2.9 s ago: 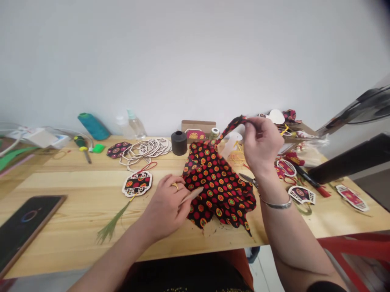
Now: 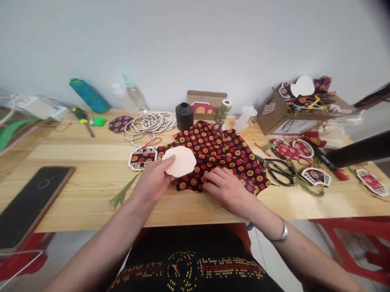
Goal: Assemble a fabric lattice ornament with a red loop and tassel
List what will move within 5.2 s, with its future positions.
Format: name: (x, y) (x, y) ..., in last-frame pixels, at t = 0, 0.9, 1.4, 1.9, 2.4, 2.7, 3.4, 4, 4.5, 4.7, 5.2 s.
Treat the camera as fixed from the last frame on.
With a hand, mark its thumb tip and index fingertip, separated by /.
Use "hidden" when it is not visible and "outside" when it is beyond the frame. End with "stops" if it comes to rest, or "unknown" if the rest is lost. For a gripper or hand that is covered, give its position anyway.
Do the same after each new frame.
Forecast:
black fabric with red and yellow dots: (214, 157) (212, 180) (219, 179) (214, 177) (211, 179) (209, 181) (212, 179) (204, 165) (202, 159) (199, 158) (197, 162)
pale octagonal wooden plate: (179, 161) (177, 180) (168, 190) (147, 168) (184, 202) (180, 200) (196, 164) (178, 164) (193, 176) (208, 183) (220, 180)
octagonal lattice ornament with red loop and green tassel: (143, 159) (143, 159) (143, 159) (117, 163) stops
left hand: (176, 155)/(181, 152) (176, 182)/(179, 183) (169, 184)/(168, 194) (148, 163)/(150, 161) (185, 199)/(194, 189) (181, 196)/(186, 194) (198, 161)/(190, 171) (180, 158)/(179, 165) (197, 172)/(198, 177) (208, 177)/(211, 180) (199, 188)/(201, 183)
right hand: (207, 189)/(202, 189) (228, 158)/(229, 155) (239, 154)/(237, 154) (232, 153)/(230, 153) (216, 138)/(216, 139) (195, 130)/(188, 117) (237, 155)/(235, 160) (232, 151)/(225, 146) (240, 175)/(233, 171) (228, 176)/(223, 173) (233, 175)/(232, 178)

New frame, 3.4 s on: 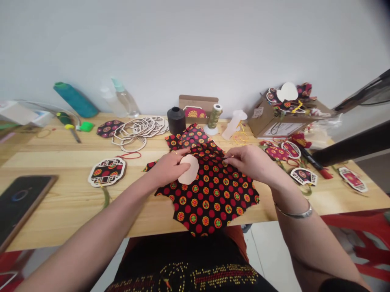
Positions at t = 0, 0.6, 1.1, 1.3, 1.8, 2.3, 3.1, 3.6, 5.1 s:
black fabric with red and yellow dots: (204, 182) (196, 169) (194, 163) (191, 162) (189, 166) stops
pale octagonal wooden plate: (188, 169) (169, 169) (185, 181) (200, 187) (213, 184) (211, 186) (205, 189) stops
left hand: (190, 165)/(182, 176) (171, 163)/(170, 170) (189, 177)/(190, 181) (200, 181)/(204, 184) (191, 193)/(193, 187) (188, 196)/(191, 191) (175, 198)/(179, 194) (175, 194)/(181, 186) (185, 199)/(187, 186)
right hand: (228, 158)/(226, 163) (224, 154)/(216, 150) (232, 178)/(225, 174) (219, 180)/(215, 176) (225, 178)/(224, 181) (222, 179)/(221, 181) (215, 182)/(213, 185) (217, 178)/(215, 177) (214, 202)/(202, 178)

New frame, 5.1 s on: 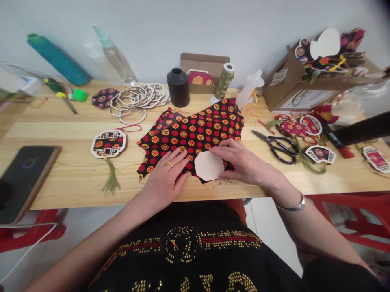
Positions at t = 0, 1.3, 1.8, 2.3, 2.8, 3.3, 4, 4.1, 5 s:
black fabric with red and yellow dots: (192, 138) (191, 137) (192, 137) (195, 137) (195, 140) (195, 140) (195, 140) (195, 140) (198, 147)
pale octagonal wooden plate: (209, 165) (209, 166) (214, 166) (212, 165) (212, 165) (211, 165) (212, 175) stops
left hand: (188, 172)/(191, 160) (190, 172)/(192, 159) (209, 174)/(214, 161) (210, 174)/(214, 162) (208, 175)/(214, 162) (208, 178)/(215, 163) (213, 198)/(216, 172) (213, 200)/(217, 174) (211, 192)/(215, 177)
right hand: (218, 176)/(207, 152) (219, 176)/(207, 153) (218, 175)/(207, 153) (242, 161)/(235, 160) (216, 195)/(212, 163) (216, 196)/(212, 164) (217, 209)/(214, 173) (217, 209)/(214, 174) (230, 205)/(227, 192)

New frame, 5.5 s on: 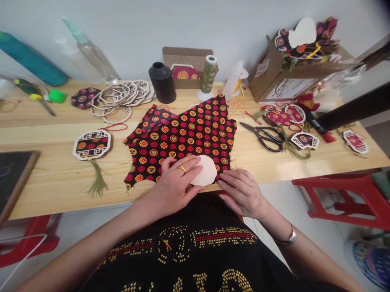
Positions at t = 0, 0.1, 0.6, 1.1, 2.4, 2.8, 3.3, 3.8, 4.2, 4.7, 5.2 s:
left hand: (201, 184)/(204, 170) (201, 183)/(204, 170) (198, 183)/(203, 171) (189, 190)/(195, 187) (191, 198)/(196, 192) (191, 198)/(196, 191) (191, 198)/(195, 191) (192, 199)/(195, 192) (192, 200)/(192, 195) (194, 192)/(193, 194) (190, 214)/(188, 215)
right hand: (222, 194)/(217, 183) (222, 194)/(217, 184) (223, 194)/(216, 183) (217, 184)/(208, 171) (206, 183)/(201, 159) (205, 183)/(201, 160) (215, 188)/(210, 173) (207, 196)/(202, 174) (208, 194)/(203, 176) stops

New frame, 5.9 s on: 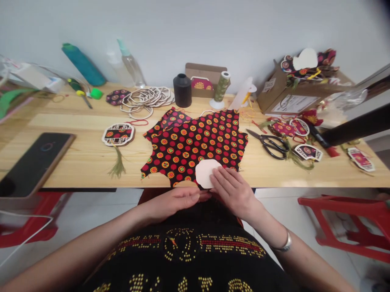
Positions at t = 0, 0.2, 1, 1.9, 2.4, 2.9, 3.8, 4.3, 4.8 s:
black fabric with red and yellow dots: (196, 146) (196, 147) (197, 146) (195, 140) (194, 140) (189, 138) (189, 134) (182, 130) (181, 130)
pale octagonal wooden plate: (209, 173) (209, 174) (210, 171) (207, 166) (205, 162) (197, 157) (199, 144) (206, 126) (206, 124)
black scissors: (270, 144) (270, 144) (270, 144) (270, 144) (270, 144) (270, 144) (299, 146) (237, 162) (217, 163)
left hand: (200, 199)/(216, 193) (200, 197)/(217, 193) (206, 176)/(217, 175) (210, 167)/(217, 162) (208, 162)/(215, 155) (202, 157)/(201, 148) (201, 143)/(198, 135) (209, 125)/(203, 115) (209, 122)/(203, 112)
right hand: (215, 189)/(209, 178) (215, 189)/(209, 179) (218, 183)/(213, 175) (214, 185)/(210, 172) (212, 180)/(208, 166) (243, 156)/(238, 146) (287, 153)/(288, 151) (240, 162)/(224, 162) (214, 165)/(207, 168)

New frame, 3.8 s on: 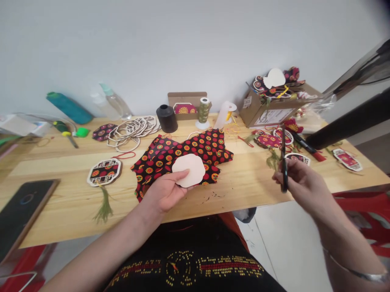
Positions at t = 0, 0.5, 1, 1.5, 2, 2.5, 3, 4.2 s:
black fabric with red and yellow dots: (180, 158) (172, 155) (171, 156) (169, 156) (167, 155) (169, 156) (168, 155) (164, 158)
pale octagonal wooden plate: (188, 170) (193, 153) (192, 151) (189, 149) (190, 153) (191, 154) (191, 154) (184, 157)
black scissors: (284, 162) (225, 189) (207, 192) (205, 192) (204, 188) (206, 188) (208, 188) (203, 192)
left hand: (190, 171)/(187, 160) (195, 153)/(189, 142) (194, 150)/(188, 139) (189, 149)/(184, 137) (190, 152)/(184, 140) (192, 153)/(187, 142) (191, 154)/(186, 143) (184, 157)/(179, 145)
right hand: (274, 171)/(275, 168) (227, 191)/(213, 190) (202, 198)/(197, 199) (201, 198)/(193, 200) (204, 190)/(193, 201) (209, 188)/(195, 199) (211, 187)/(196, 197) (204, 197)/(193, 202)

